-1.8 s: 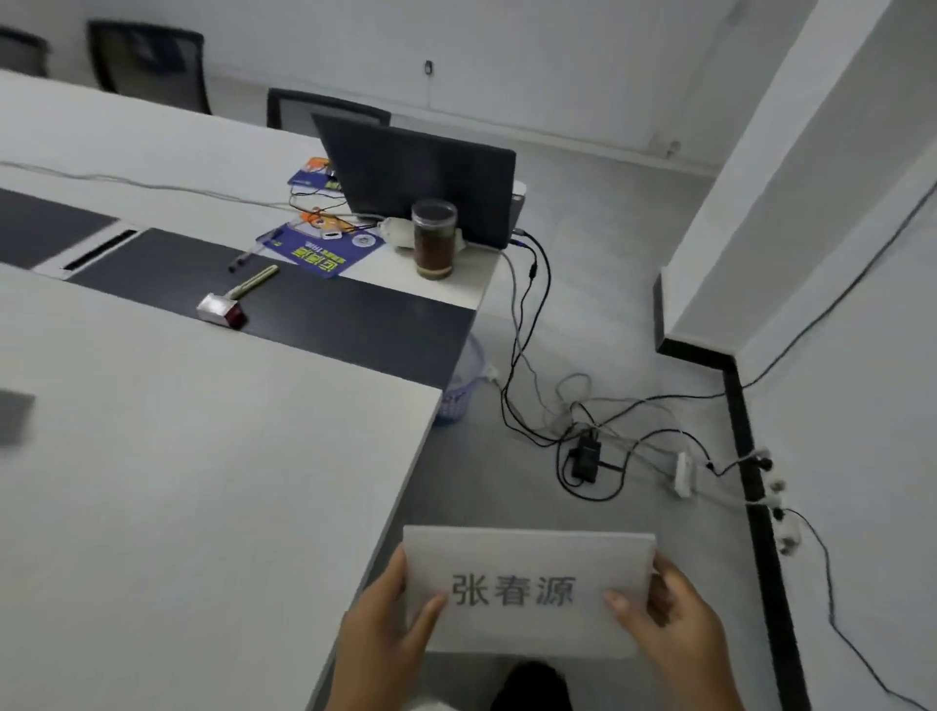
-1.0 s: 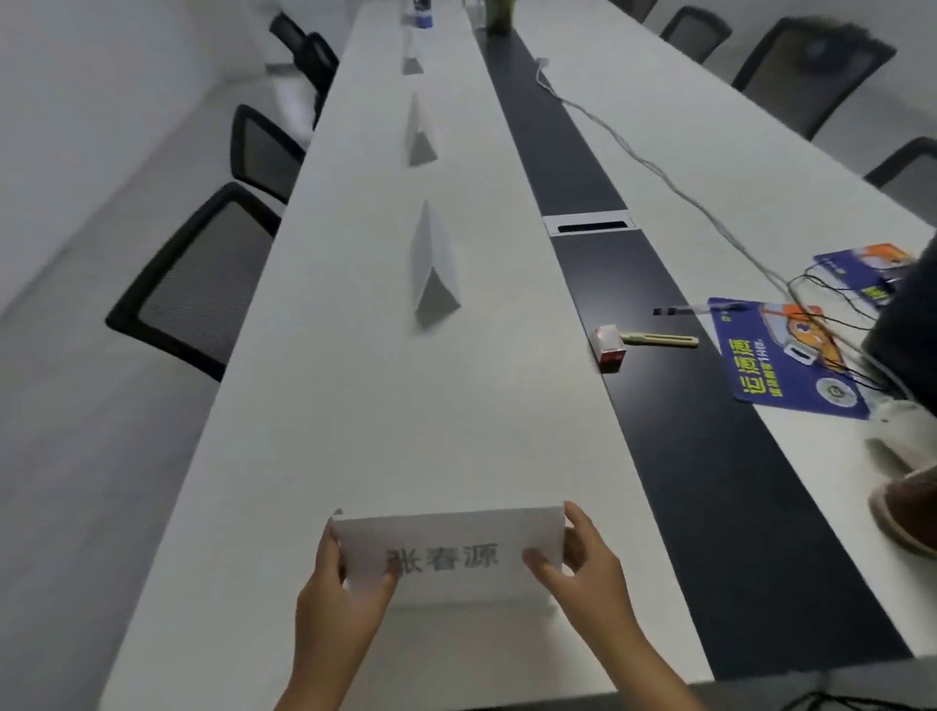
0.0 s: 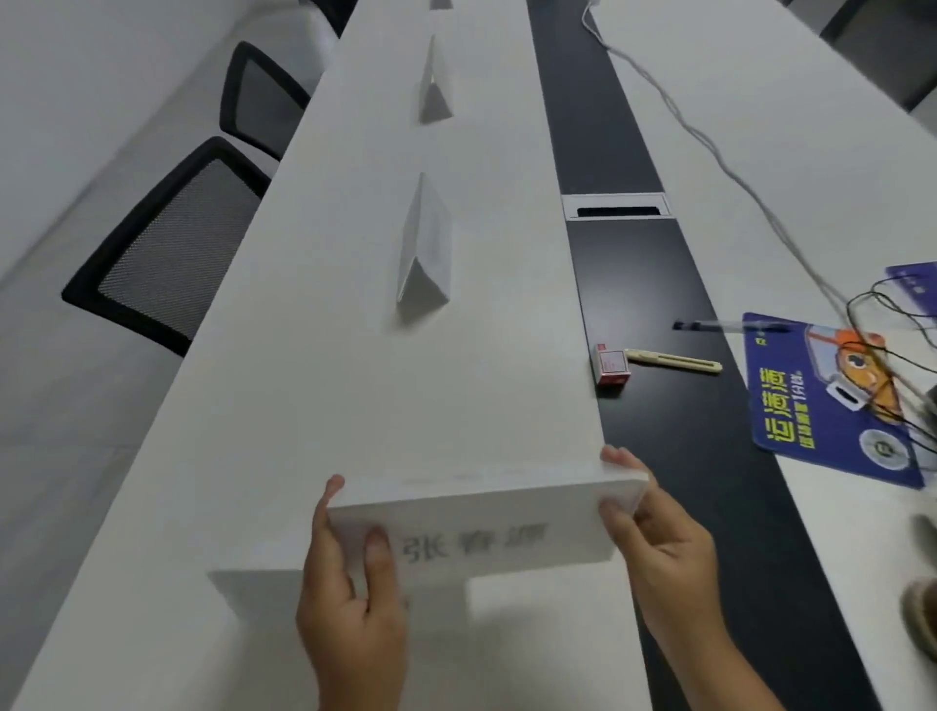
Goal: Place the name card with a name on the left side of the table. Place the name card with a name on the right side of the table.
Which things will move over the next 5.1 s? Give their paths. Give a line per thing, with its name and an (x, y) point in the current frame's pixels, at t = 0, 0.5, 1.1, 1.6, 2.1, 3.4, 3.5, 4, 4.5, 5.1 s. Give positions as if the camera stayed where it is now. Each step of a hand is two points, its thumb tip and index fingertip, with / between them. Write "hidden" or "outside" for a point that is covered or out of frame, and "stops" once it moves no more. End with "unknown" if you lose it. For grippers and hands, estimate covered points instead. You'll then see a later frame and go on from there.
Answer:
name card reading 张春源: (488, 531) (648, 447) (619, 430) (622, 427) (627, 425) (614, 417) stops
name card reading 左铉封: (293, 594) (293, 594) (293, 594) (293, 594) (293, 594) (408, 624) (447, 665) outside outside outside
left hand: (388, 530)/(369, 466) (578, 439)/(548, 403) (549, 457)/(533, 437) (548, 449)/(533, 432) (550, 448)/(531, 427) (283, 626)/(297, 562) (346, 648)/(365, 633) outside outside outside
right hand: (617, 525)/(602, 454) (716, 436)/(731, 390) (697, 451)/(693, 432) (698, 452)/(696, 441) (698, 450)/(699, 434) (450, 680)/(489, 622) outside unknown

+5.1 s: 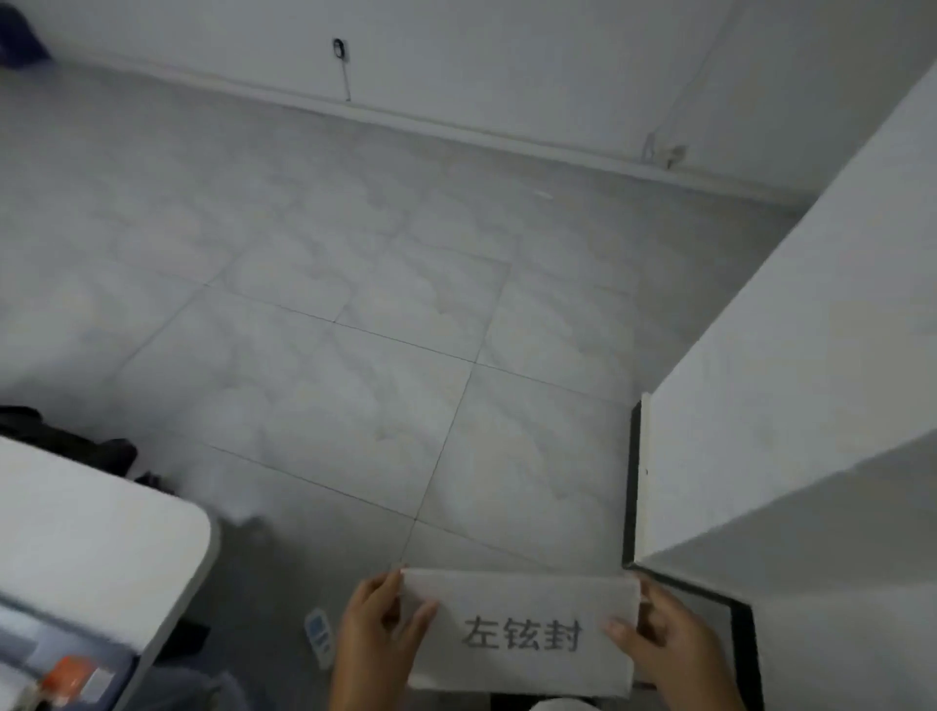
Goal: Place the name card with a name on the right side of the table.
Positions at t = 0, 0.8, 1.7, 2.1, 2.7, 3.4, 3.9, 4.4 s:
name card reading 左铉封: (520, 632) (341, 292) (36, 166) outside outside outside outside outside
left hand: (441, 597)/(407, 565) (283, 305)/(261, 296) outside outside outside outside outside outside
right hand: (594, 654)/(605, 596) (384, 267)/(373, 237) (45, 137)/(14, 118) outside outside outside outside outside

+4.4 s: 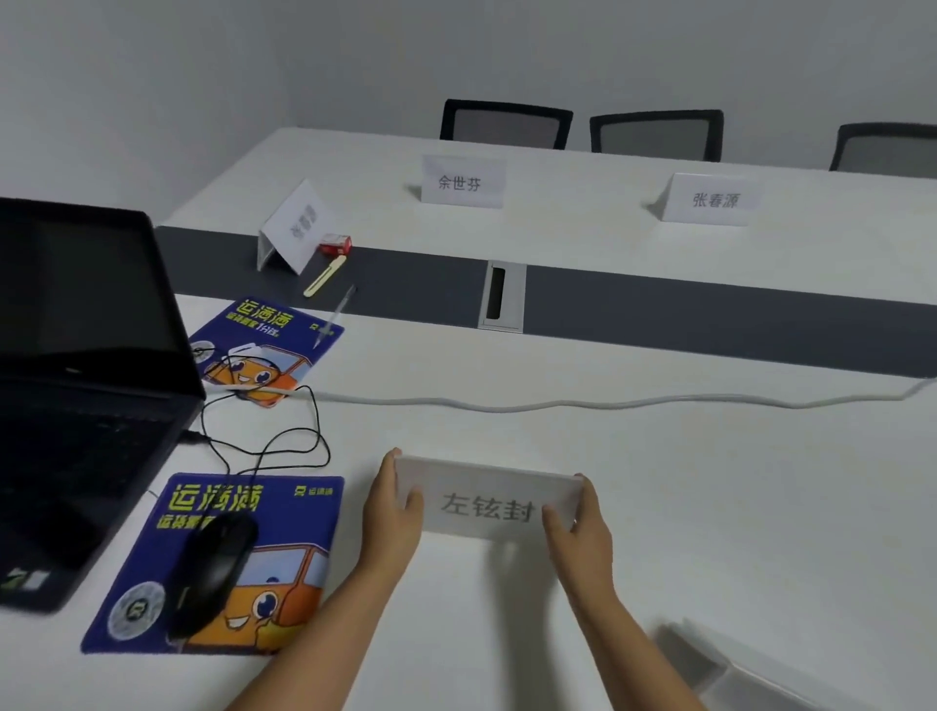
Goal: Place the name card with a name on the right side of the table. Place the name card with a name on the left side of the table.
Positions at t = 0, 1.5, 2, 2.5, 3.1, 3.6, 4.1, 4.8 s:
name card reading 左铉封: (488, 501) (445, 440) (442, 438) (440, 437) (438, 440) (438, 440) (438, 440) hidden
name card reading 左亮平: (769, 680) (769, 680) (769, 680) (769, 680) (769, 680) (728, 685) (623, 694) outside
left hand: (414, 490)/(402, 448) (387, 466)/(360, 446) (388, 466)/(357, 448) (389, 467)/(352, 449) (443, 644)/(434, 628) outside/(694, 615) outside/(662, 669) unknown
right hand: (540, 502)/(572, 473) (516, 475)/(520, 494) (524, 475)/(519, 476) (517, 474)/(514, 472) (560, 665)/(552, 636) outside outside unknown

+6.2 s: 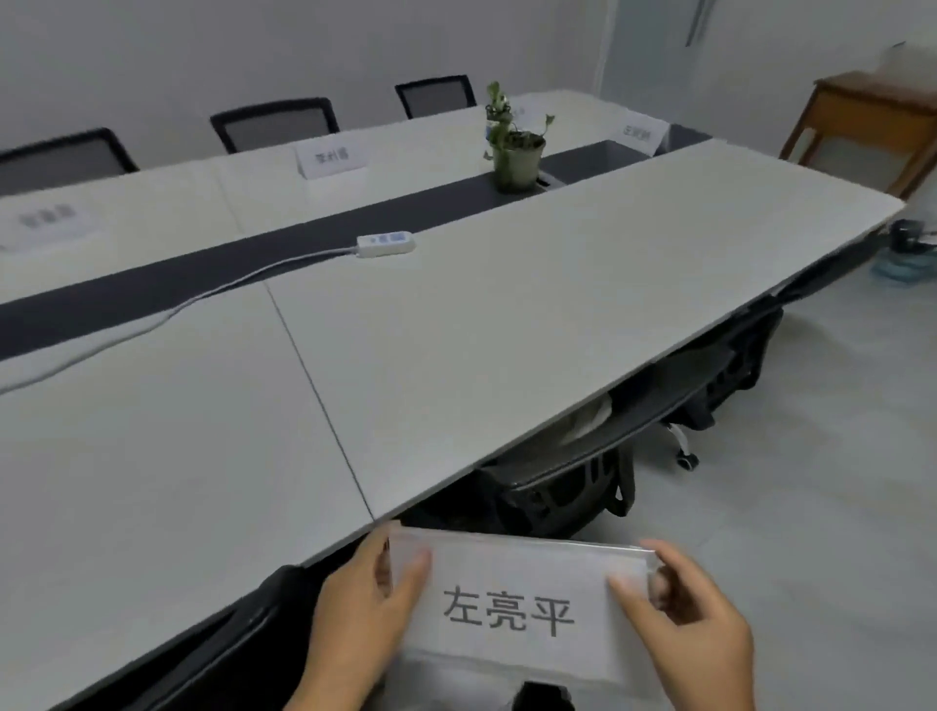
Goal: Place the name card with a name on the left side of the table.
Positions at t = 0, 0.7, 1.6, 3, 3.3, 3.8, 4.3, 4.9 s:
name card reading 左亮平: (515, 607) (416, 417) (391, 383) (73, 438) (61, 434) (46, 435) (37, 430) (55, 416)
left hand: (426, 544)/(422, 535) (323, 380)/(314, 372) (286, 354)/(270, 343) (19, 482)/outside (9, 474)/outside outside outside (93, 492)/(83, 514)
right hand: (604, 582)/(627, 556) (451, 345)/(452, 319) (390, 299)/(396, 295) (131, 400)/(147, 403) (119, 402)/(142, 412) (121, 413)/(138, 425) (117, 410)/(133, 422) (173, 441)/(178, 435)

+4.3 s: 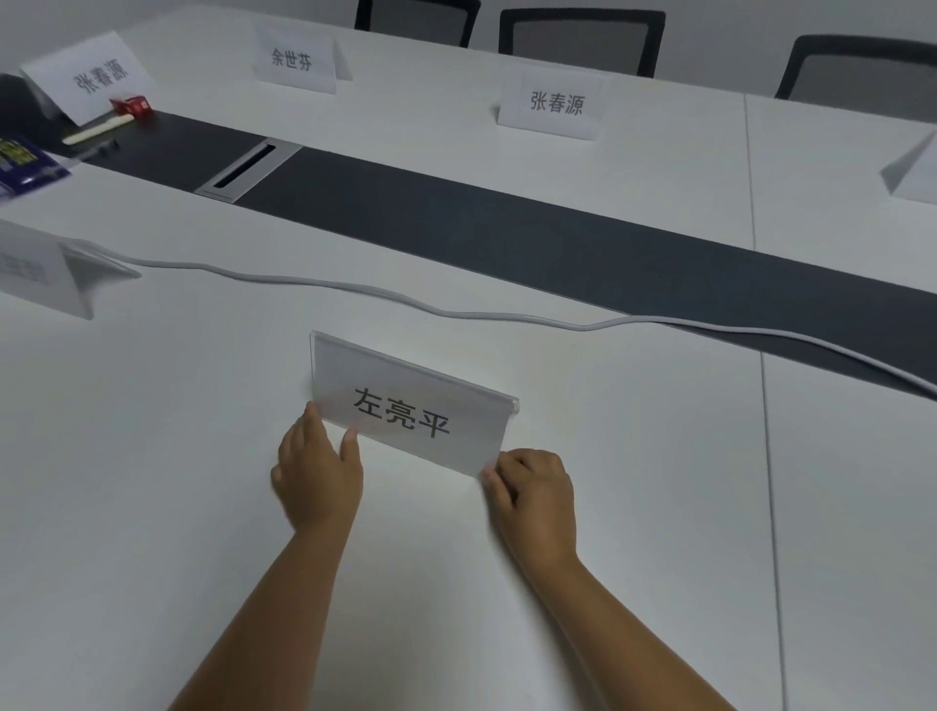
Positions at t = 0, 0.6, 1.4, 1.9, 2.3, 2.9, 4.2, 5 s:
name card reading 左亮平: (407, 408) (433, 420) stops
name card reading 李杰: hidden outside outside outside hidden outside outside (829, 535)
left hand: (349, 431)/(309, 406) (401, 581)/(376, 562) outside outside unknown
right hand: (492, 466)/(491, 478) (528, 613)/(530, 575) outside outside unknown

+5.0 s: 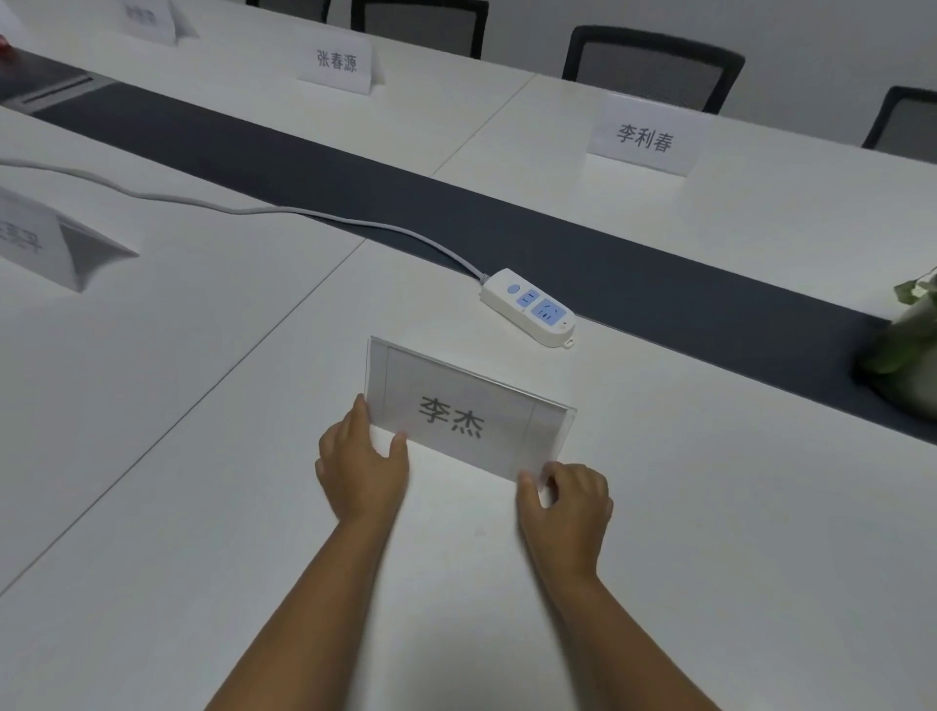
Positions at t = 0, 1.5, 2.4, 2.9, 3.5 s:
name card reading 李杰: (461, 413) (382, 376) (382, 376) hidden hidden
left hand: (396, 432)/(356, 395) outside outside outside outside
right hand: (528, 472)/(533, 489) outside outside outside outside

